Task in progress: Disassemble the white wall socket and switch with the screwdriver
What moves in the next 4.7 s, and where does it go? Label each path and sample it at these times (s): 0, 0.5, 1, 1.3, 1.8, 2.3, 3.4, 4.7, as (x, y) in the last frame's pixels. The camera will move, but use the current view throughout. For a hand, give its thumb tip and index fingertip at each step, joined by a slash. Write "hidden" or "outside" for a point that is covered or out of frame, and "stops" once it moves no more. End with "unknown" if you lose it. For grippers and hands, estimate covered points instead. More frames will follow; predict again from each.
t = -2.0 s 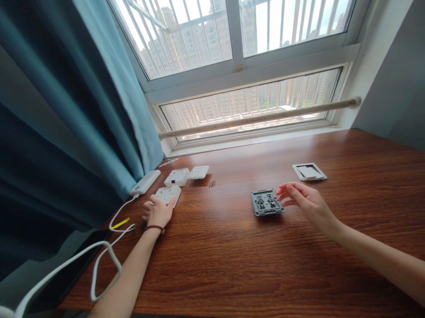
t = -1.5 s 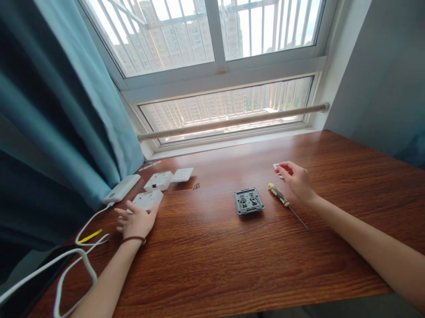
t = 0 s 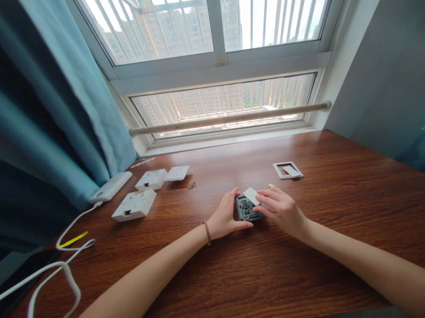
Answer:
white switch rocker: (252, 195) (244, 204) (246, 206) stops
white switch rocker: (291, 170) (291, 170) (291, 170) (291, 170) (291, 170) (291, 170) (291, 170) (255, 201)
left hand: (250, 227)/(240, 189) (248, 216)/(243, 192) (244, 207)/(241, 193) (243, 204)/(236, 206) (247, 207)/(239, 202) (250, 212)/(239, 205) (242, 200)/(239, 203) (243, 202)/(239, 204)
right hand: (257, 208)/(254, 201) (251, 219)/(247, 214) (258, 203)/(254, 196) (257, 203)/(257, 193) (253, 211)/(260, 184) (252, 217)/(257, 192) (263, 189)/(261, 184) (256, 204)/(255, 193)

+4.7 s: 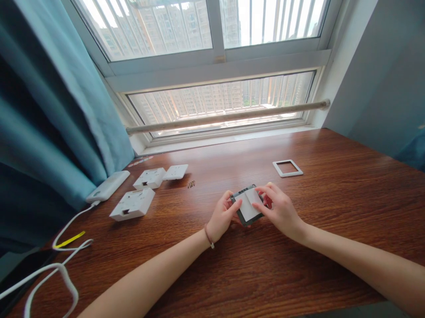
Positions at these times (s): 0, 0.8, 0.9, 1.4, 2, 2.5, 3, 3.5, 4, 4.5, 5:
gray switch mechanism: (248, 206) (250, 212) (250, 213) (249, 216) (249, 218) (252, 204) stops
white switch rocker: (245, 208) (244, 213) (244, 214) (242, 216) (242, 218) (246, 203) stops
white switch rocker: (254, 199) (256, 209) (256, 210) (255, 215) (255, 217) (258, 201) stops
left hand: (243, 200)/(238, 203) (250, 211)/(239, 206) (249, 212)/(239, 207) (250, 213)/(238, 209) (251, 212)/(239, 209) (252, 223)/(240, 191) (253, 223)/(241, 194) (251, 221)/(242, 197) (244, 204)/(236, 190) (236, 197)/(235, 192) (239, 199)/(234, 190)
right hand: (255, 203)/(254, 191) (253, 210)/(255, 197) (253, 211)/(256, 198) (251, 214)/(258, 206) (252, 207)/(257, 208) (256, 196)/(255, 192) (256, 199)/(254, 196) (256, 198)/(255, 197) (284, 167)/(284, 169) (297, 168)/(297, 167) (291, 167)/(292, 160)

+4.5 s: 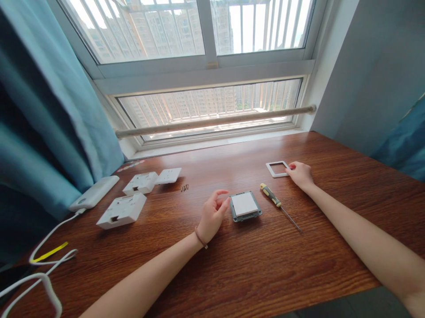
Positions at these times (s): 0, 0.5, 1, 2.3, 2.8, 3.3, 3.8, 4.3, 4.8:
white square switch frame: (279, 169) (272, 165) (242, 197) (244, 204) stops
left hand: (230, 198)/(228, 194) (232, 201)/(227, 192) (243, 217)/(228, 186) (237, 228)/(234, 196) stops
right hand: (288, 169)/(288, 168) (282, 168)/(283, 161) (258, 195)/(253, 188) (257, 196)/(256, 205) (255, 197)/(253, 202) (256, 197)/(252, 201) (255, 198)/(250, 196) (253, 200)/(250, 199) (251, 200)/(254, 202)

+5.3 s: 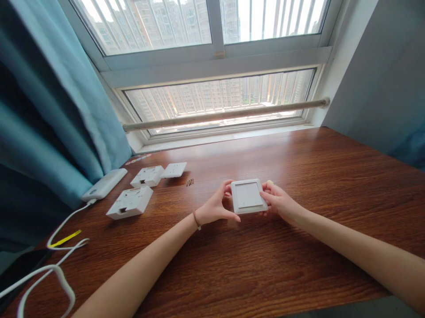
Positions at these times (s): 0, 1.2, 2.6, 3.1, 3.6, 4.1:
white switch rocker: (242, 196) (240, 199) (195, 189) (161, 197) stops
white switch rocker: (253, 194) (252, 199) (206, 187) (171, 196) stops
white square switch frame: (248, 196) (246, 200) (200, 190) (166, 198) stops
left hand: (240, 221)/(237, 184) (235, 191)/(235, 190) (196, 196)/(195, 193) (159, 205)/(160, 202) (157, 203)/(157, 199) (153, 207)/(153, 206)
right hand: (258, 191)/(260, 192) (257, 196)/(256, 196) (255, 194)/(256, 195) (253, 199)/(254, 200) stops

